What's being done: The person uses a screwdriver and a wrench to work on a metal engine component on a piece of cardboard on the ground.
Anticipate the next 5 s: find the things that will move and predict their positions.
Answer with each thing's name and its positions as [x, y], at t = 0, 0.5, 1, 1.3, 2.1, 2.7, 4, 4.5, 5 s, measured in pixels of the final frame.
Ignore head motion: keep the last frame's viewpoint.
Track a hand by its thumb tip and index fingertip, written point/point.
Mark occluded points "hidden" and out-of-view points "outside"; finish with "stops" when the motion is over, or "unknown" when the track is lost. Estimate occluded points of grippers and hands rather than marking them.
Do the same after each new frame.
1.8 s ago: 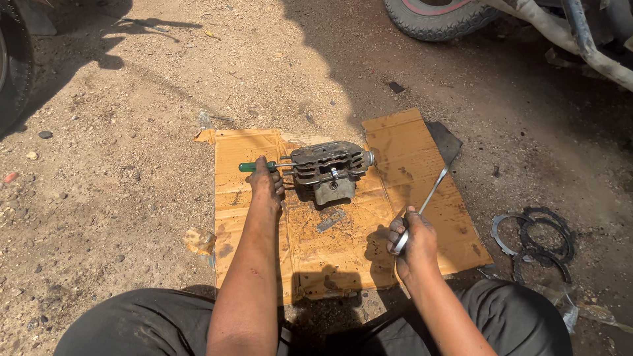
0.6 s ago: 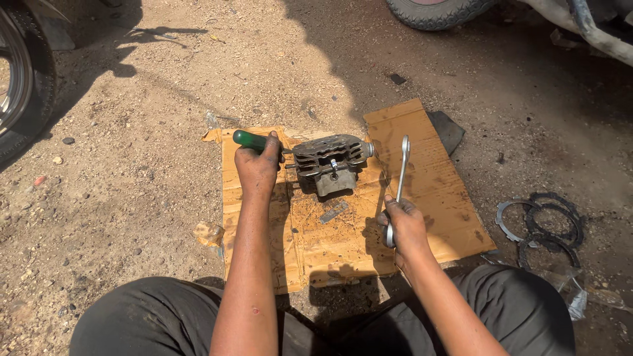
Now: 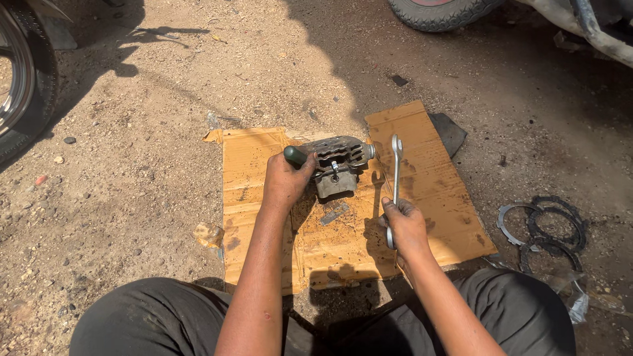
green-handled screwdriver: [298, 158] [291, 167] [289, 168] [279, 166] [313, 167] hidden [331, 179] [328, 180] [323, 181]
large silver open-end wrench: [396, 191] [376, 174] [307, 187] [341, 179] [401, 161] [367, 178] [365, 193] [320, 221] [318, 218]
left hand: [315, 157]/[310, 160] [309, 162]/[306, 162] [312, 163]/[312, 173] [289, 154]/[299, 165] [330, 159]/[330, 165] [349, 185]/[349, 176] [342, 177]/[336, 165] [339, 172]/[333, 166] [337, 170]/[332, 165]
right hand: [384, 200]/[381, 208] [370, 197]/[373, 205] [319, 212]/[331, 216] [341, 209]/[356, 213] [394, 189]/[402, 198] [367, 203]/[379, 205] [367, 221]/[381, 223] [332, 254]/[340, 245] [327, 247]/[339, 240]

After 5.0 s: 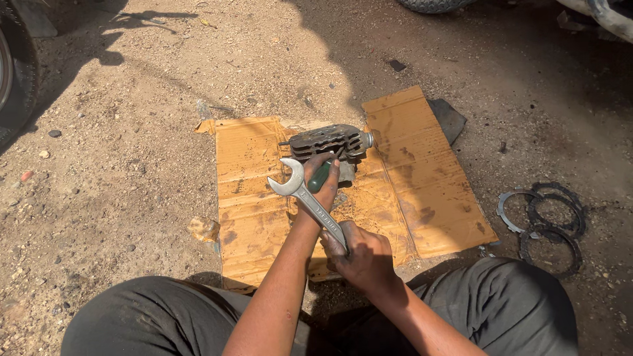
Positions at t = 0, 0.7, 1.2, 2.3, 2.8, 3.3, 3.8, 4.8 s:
green-handled screwdriver: [322, 173] hidden hidden [347, 195] [352, 190] [345, 182] [301, 163] [333, 157]
large silver open-end wrench: [318, 212] [353, 194] [354, 198] [427, 182] [421, 183] [387, 193] [434, 177] [339, 190]
left hand: [338, 161]/[332, 156] [349, 164]/[349, 153] [348, 171]/[342, 160] [339, 197]/[358, 183] [343, 197]/[361, 172] [353, 171]/[349, 159] [312, 145]/[319, 153] [343, 148]/[338, 153]
right hand: [328, 241]/[340, 234] [362, 217]/[377, 217] [365, 219]/[376, 219] [406, 191]/[417, 202] [401, 191]/[409, 201] [380, 209]/[390, 209] [412, 188]/[411, 202] [348, 214]/[365, 217]

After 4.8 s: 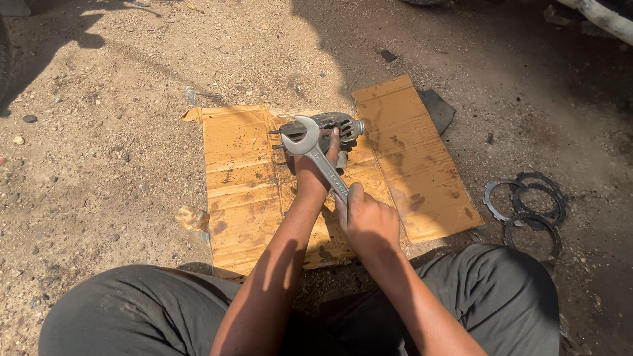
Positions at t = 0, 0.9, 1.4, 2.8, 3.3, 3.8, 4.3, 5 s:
green-handled screwdriver: [324, 143] [328, 151] [330, 155] [308, 150] [329, 152] [315, 152] [301, 152] [310, 152]
large silver open-end wrench: [330, 176] [337, 191] [334, 202] [424, 147] [347, 197] [339, 182] [414, 165] [344, 201]
left hand: [335, 134]/[330, 140] [335, 135]/[331, 145] [342, 137]/[336, 143] [322, 131]/[330, 138] [341, 137]/[341, 147] [341, 139]/[339, 144] [314, 131]/[326, 141] [323, 131]/[333, 145]
right hand: [339, 200]/[356, 203] [339, 205]/[354, 209] [340, 211]/[354, 204] [400, 166]/[395, 181] [352, 208]/[363, 200] [347, 201]/[357, 198] [393, 177]/[395, 185] [349, 207]/[363, 202]

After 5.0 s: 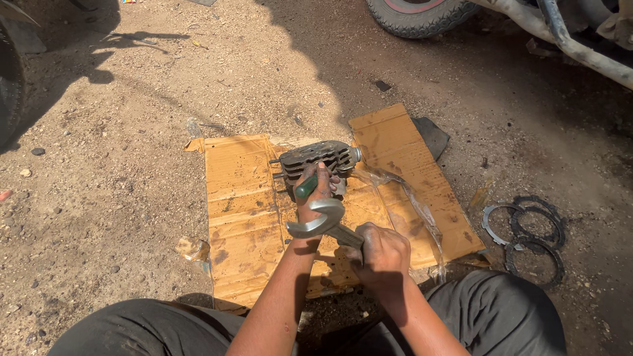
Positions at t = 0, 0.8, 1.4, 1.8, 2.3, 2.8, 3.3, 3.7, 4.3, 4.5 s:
green-handled screwdriver: [310, 184] [300, 188] [301, 190] [302, 191] [301, 190] [310, 188] [302, 189] [294, 188] [301, 187] [299, 187]
large silver open-end wrench: [343, 234] [423, 179] [331, 205] [449, 181] [435, 179] [376, 208] [379, 191] [439, 173] [417, 173] [415, 173]
left hand: [322, 164]/[331, 176] [313, 169]/[324, 177] [330, 169]/[334, 175] [314, 171]/[325, 177] [313, 169]/[325, 177] [324, 169]/[333, 179] [315, 170]/[325, 178] [308, 168]/[319, 175] [315, 167]/[326, 176] [313, 166]/[325, 174]
right hand: [348, 240]/[361, 235] [404, 196]/[407, 203] [340, 226]/[355, 225] [426, 193]/[423, 208] [415, 193]/[416, 209] [373, 221]/[385, 221] [373, 212]/[385, 221] [422, 189]/[421, 211] [402, 192]/[405, 206] [401, 193]/[403, 208]

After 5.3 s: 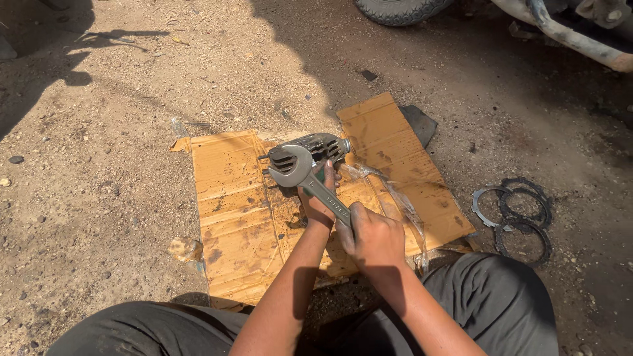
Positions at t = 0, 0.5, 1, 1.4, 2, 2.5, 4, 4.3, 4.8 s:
green-handled screwdriver: [319, 174] [305, 177] [311, 178] [312, 176] [312, 176] [310, 180] [294, 115] [306, 107] [293, 100]
large silver open-end wrench: [327, 200] [317, 230] [298, 249] [309, 242] [311, 235] [420, 154] [389, 116] [364, 71] [406, 68]
left hand: [329, 165]/[331, 169] [318, 160]/[326, 172] [325, 159]/[325, 173] [325, 160]/[323, 176] [326, 158]/[324, 174] [322, 162]/[326, 173] [309, 115]/[309, 130] [316, 108]/[311, 124] [303, 99]/[306, 116]
right hand: [341, 222]/[355, 219] [329, 247]/[348, 231] [314, 255]/[334, 232] [320, 252]/[345, 239] [329, 245]/[349, 231] [405, 173]/[417, 189] [384, 144]/[398, 159] [362, 97]/[378, 106] [397, 96]/[408, 114]

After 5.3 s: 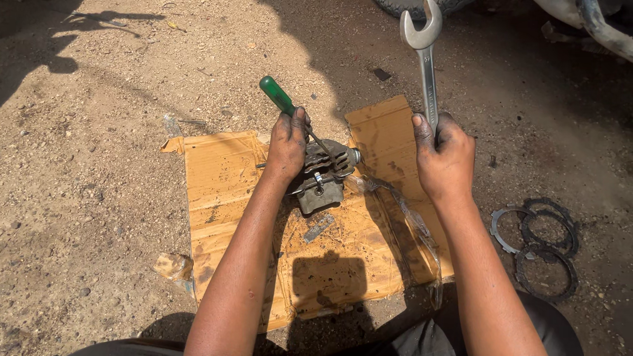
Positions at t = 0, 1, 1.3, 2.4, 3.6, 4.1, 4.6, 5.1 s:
green-handled screwdriver: [290, 110] [333, 128] [309, 116] [313, 115] [310, 118] [289, 129] [317, 123] [340, 109]
large silver open-end wrench: [429, 84] [341, 113] [493, 9] [424, 38] [512, 67] [533, 65] [469, 67] [364, 90]
left hand: [301, 109]/[306, 125] [339, 133]/[329, 140] [322, 119]/[318, 134] [331, 123]/[326, 123] [322, 122]/[326, 127] [304, 129]/[310, 130] [329, 131]/[332, 132] [351, 121]/[346, 119]
right hand: [414, 117]/[427, 139] [375, 124]/[376, 118] [458, 62]/[465, 85] [412, 79]/[423, 96] [478, 108]/[476, 126] [494, 104]/[492, 125] [447, 113]/[452, 132] [373, 124]/[394, 124]

